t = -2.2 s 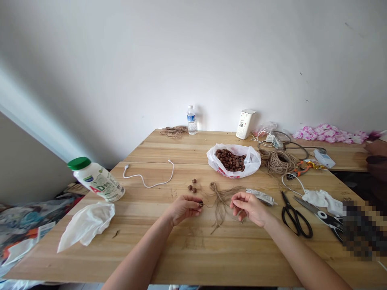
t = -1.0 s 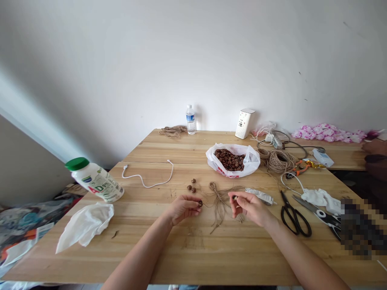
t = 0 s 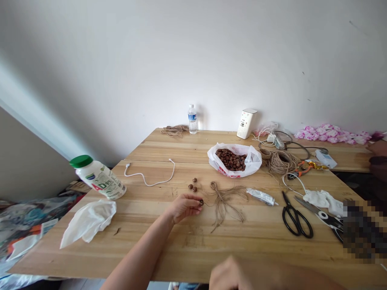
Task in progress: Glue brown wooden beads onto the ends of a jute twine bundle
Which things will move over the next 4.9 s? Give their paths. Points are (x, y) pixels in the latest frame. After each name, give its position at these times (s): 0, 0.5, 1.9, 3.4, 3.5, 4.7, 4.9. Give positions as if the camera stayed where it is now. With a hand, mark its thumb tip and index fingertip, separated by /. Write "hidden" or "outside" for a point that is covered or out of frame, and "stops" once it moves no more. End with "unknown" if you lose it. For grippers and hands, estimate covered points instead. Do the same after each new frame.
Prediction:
jute twine bundle: (220, 199) (220, 199) (220, 198) (218, 190) (218, 190) (218, 196) (219, 197)
right hand: outside (247, 225)/(240, 230) (235, 228)/(235, 228) (202, 205)/(205, 204) (203, 206)/(206, 204) (213, 202)/(212, 199) (217, 198)/(215, 198)

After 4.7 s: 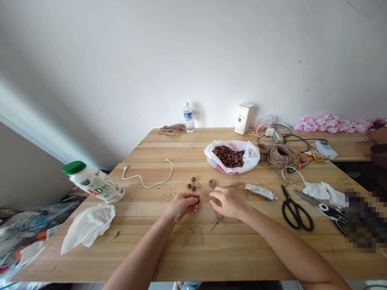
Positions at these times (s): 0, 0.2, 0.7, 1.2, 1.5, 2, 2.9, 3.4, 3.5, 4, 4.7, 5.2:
left hand: (200, 199)/(200, 198) (200, 198)/(199, 196) (200, 200)/(200, 196) (200, 199)/(200, 197) (200, 198)/(199, 194) (201, 199)/(198, 193) (201, 198)/(196, 191) stops
right hand: (212, 201)/(210, 198) (215, 196)/(213, 196) (220, 189)/(216, 191) (220, 190)/(217, 192) (220, 190)/(217, 193) (220, 190)/(217, 193) (220, 191)/(216, 194) (225, 187)/(217, 187) stops

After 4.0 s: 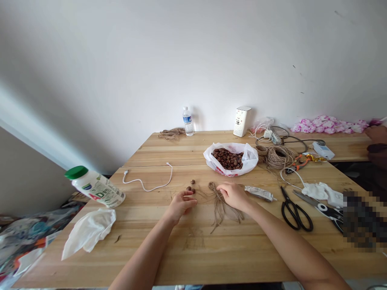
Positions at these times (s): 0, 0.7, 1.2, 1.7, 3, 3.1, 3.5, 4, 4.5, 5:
right hand: (223, 189)/(216, 190) (223, 190)/(216, 191) (222, 189)/(216, 191) (222, 189)/(216, 191) (223, 189)/(216, 191) (223, 190)/(216, 191) (223, 190)/(216, 191) (226, 187)/(219, 186) (230, 182)/(226, 182) (252, 187)/(245, 182)

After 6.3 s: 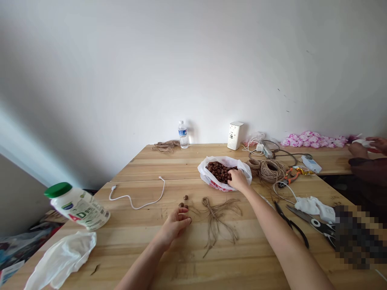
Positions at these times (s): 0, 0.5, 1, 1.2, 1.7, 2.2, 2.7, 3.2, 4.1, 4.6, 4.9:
right hand: (229, 179)/(228, 173) (228, 177)/(226, 174) (234, 175)/(232, 170) (233, 173)/(232, 169) (233, 173)/(231, 172) (228, 192)/(223, 184) (231, 209)/(225, 202) (230, 177)/(226, 175) (229, 174)/(229, 172) (229, 173)/(228, 173) (228, 173)/(226, 171)

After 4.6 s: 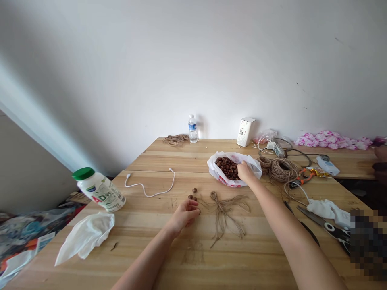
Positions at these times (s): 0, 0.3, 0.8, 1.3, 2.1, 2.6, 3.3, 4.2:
brown wooden bead: hidden hidden (242, 166) (262, 200) (260, 207) (261, 208) (249, 206) (219, 220)
left hand: (202, 208)/(197, 205) (202, 208)/(197, 205) (203, 208)/(197, 206) (203, 208)/(197, 205) (200, 208)/(197, 204) (192, 209)/(194, 206) (193, 201)/(192, 198) (217, 225)/(220, 216)
right hand: (239, 170)/(237, 170) (237, 170)/(235, 168) (243, 168)/(238, 164) (261, 193)/(257, 198) (255, 198)/(254, 202) (255, 199)/(255, 203) (248, 207)/(242, 202) (223, 225)/(217, 205)

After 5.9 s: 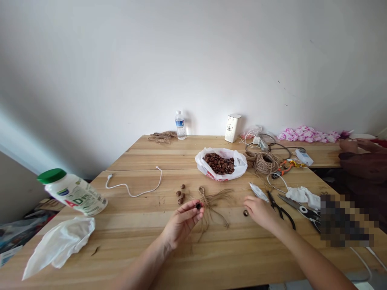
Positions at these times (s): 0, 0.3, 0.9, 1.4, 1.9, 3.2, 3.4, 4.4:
white glue tube: (259, 192) (254, 188) (230, 181) (204, 188) (204, 188) (208, 186) stops
brown wooden bead: (198, 206) (197, 205) (202, 213) (205, 216) stops
left hand: (197, 210)/(198, 201) (196, 209)/(198, 201) (200, 217)/(204, 208) (204, 220)/(207, 211) (204, 218)/(206, 215) stops
right hand: (248, 204)/(246, 209) (258, 191)/(254, 189) (236, 181)/(232, 177) (206, 184)/(208, 186) (208, 182)/(209, 194) (207, 186)/(209, 196) stops

